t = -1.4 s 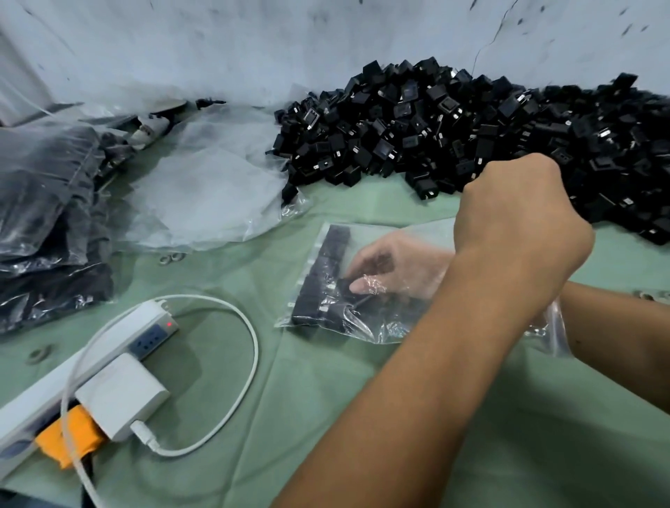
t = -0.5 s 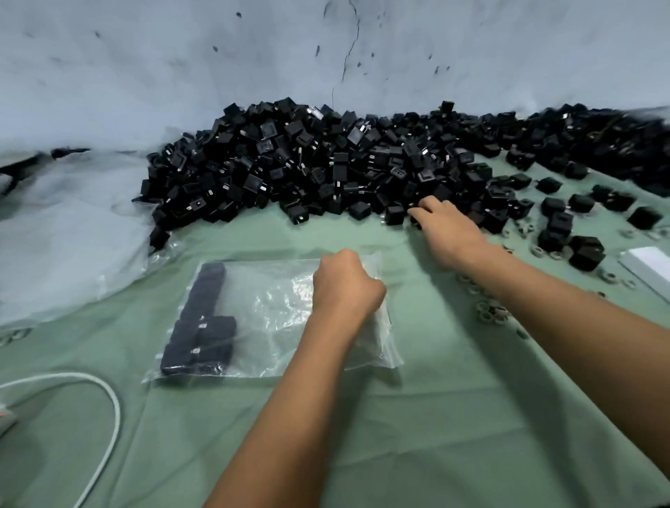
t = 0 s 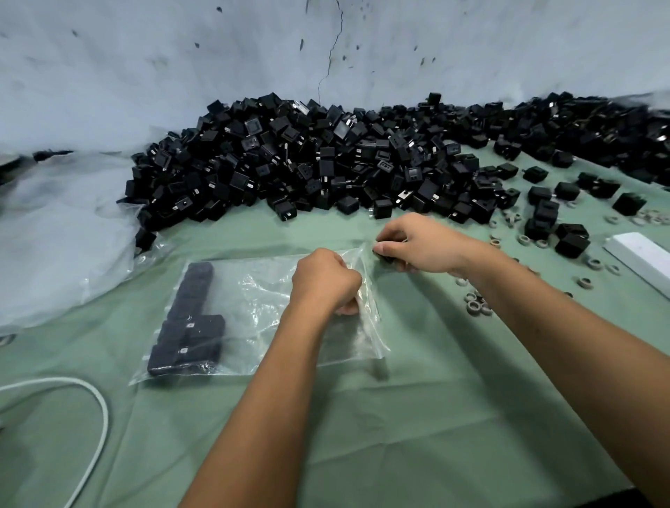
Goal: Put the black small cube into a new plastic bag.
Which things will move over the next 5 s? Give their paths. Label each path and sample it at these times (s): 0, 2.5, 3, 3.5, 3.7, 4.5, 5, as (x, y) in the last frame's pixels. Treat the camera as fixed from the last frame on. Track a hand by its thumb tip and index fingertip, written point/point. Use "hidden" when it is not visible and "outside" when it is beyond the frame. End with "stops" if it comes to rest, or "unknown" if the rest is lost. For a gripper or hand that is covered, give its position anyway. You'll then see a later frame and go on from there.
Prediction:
black cube charger: (385, 255) (213, 307) stops
black cube charger: (382, 208) (382, 208) (381, 214) (365, 279) (349, 278) (291, 282) (248, 285)
left hand: (339, 284)/(349, 287) (333, 252)/(332, 249) (344, 283)/(342, 288) (333, 285)/(345, 282) (314, 282)/(325, 273) (262, 204)/(266, 229) (188, 252)/(204, 271)
right hand: (375, 247)/(381, 256) (348, 302)/(337, 305) (391, 218)/(385, 206) (352, 299)/(358, 295) (329, 306)/(348, 298) (277, 329)/(283, 310) (282, 305)/(254, 282)

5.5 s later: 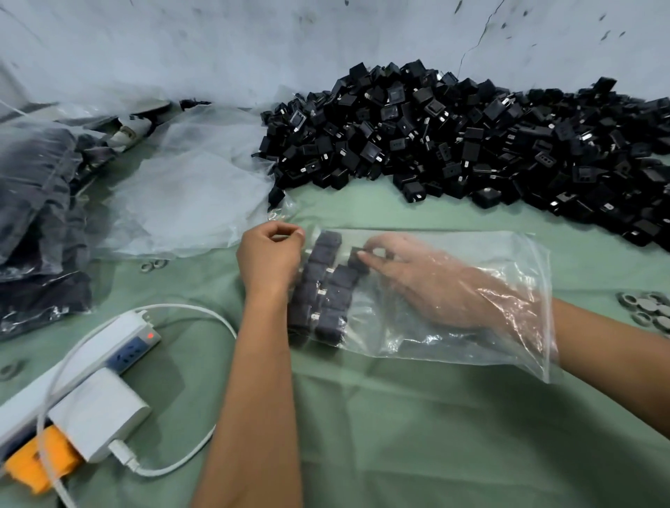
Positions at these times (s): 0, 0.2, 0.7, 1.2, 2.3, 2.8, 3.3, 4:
clear zip plastic bag: (417, 299) (420, 297) (417, 299) (398, 301) (399, 302) (406, 295) (412, 302) (410, 299)
black cube charger: hidden hidden hidden hidden (492, 307) (439, 290) (393, 275) (366, 250)
left hand: (303, 232)/(305, 232) (311, 238)/(312, 237) (366, 224)/(353, 206) (381, 247)/(354, 216) (495, 253)/(500, 254) (504, 232)/(516, 228) (379, 188)/(390, 213) (338, 208)/(355, 232)
right hand: (365, 263)/(360, 261) (357, 271)/(351, 262) (395, 276)/(373, 243) (568, 244)/(538, 238) (495, 315)/(485, 311) unknown

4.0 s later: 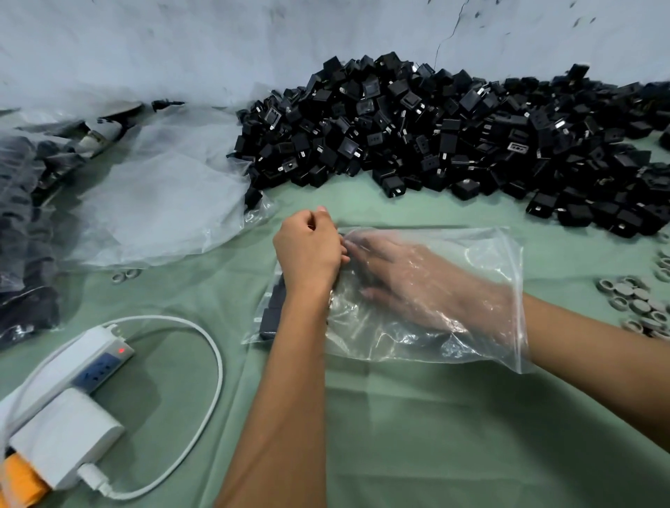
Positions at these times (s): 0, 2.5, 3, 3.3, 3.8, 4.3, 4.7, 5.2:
clear zip plastic bag: (393, 296) (387, 297) (384, 296) (382, 296) (379, 303) (382, 300) (386, 298) (384, 287)
black cube charger: (575, 215) hidden hidden (346, 333) stops
black cube charger: (541, 204) (541, 204) (541, 204) (541, 204) (539, 208) (529, 225) (518, 308) (490, 293)
left hand: (315, 207)/(334, 231) (516, 242)/(516, 240) unknown

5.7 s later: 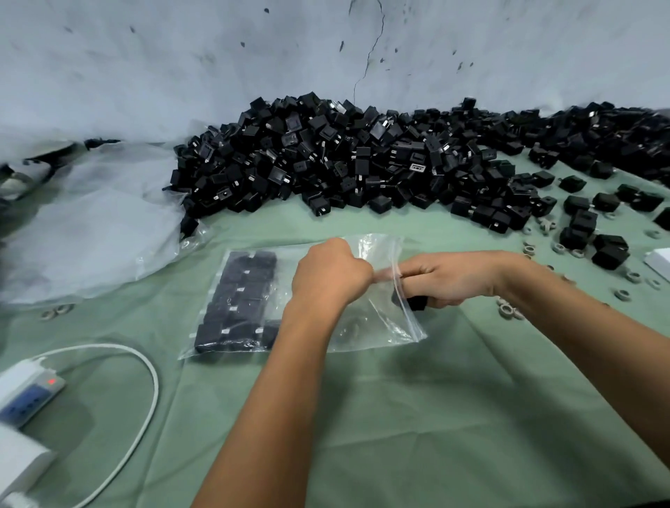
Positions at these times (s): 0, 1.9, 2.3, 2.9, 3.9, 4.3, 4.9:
clear zip plastic bag: (306, 296) (308, 296) (312, 297) (318, 298) (322, 301) (319, 304) (310, 304)
black cube charger: (412, 300) hidden hidden hidden (278, 315) stops
black cube charger: (380, 204) (380, 204) (380, 204) (380, 204) (380, 204) (380, 204) (394, 209)
left hand: (354, 272)/(353, 279) (398, 242)/(391, 242) unknown

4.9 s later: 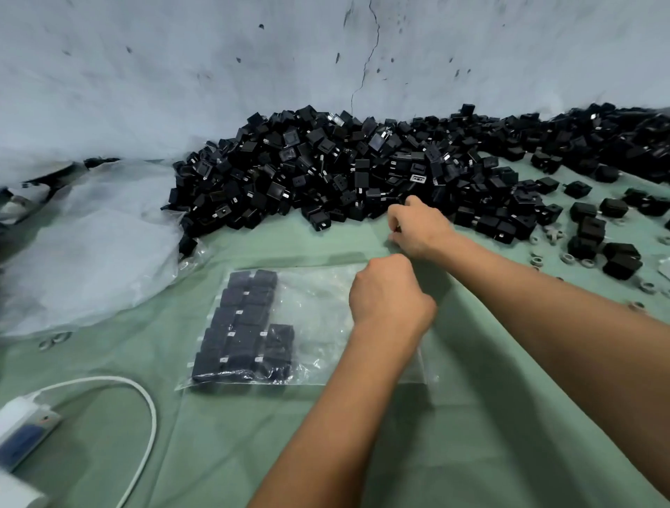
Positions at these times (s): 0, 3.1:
black cube charger: (396, 222) (279, 318)
left hand: (411, 293)/(402, 288) (397, 277)/(390, 277)
right hand: (391, 237)/(394, 230) (403, 308)/(394, 307)

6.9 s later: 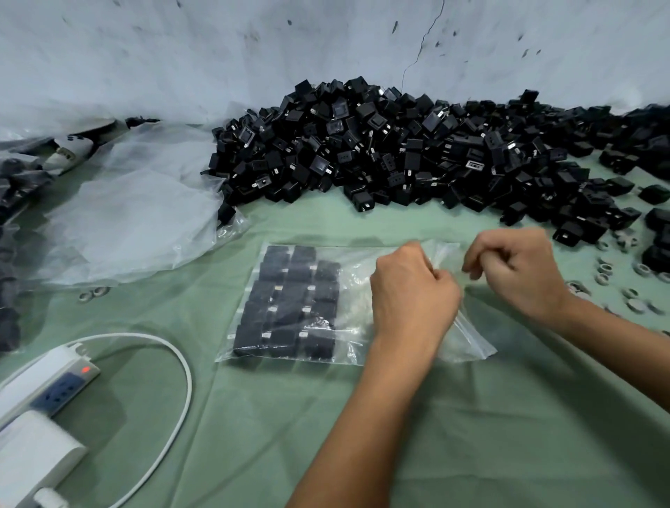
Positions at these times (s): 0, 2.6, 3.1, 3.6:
black cube charger: (363, 200) hidden hidden (359, 260)
left hand: (435, 270)/(431, 274) (474, 256)/(472, 257) (474, 261)/(471, 259) (343, 249)/(343, 248)

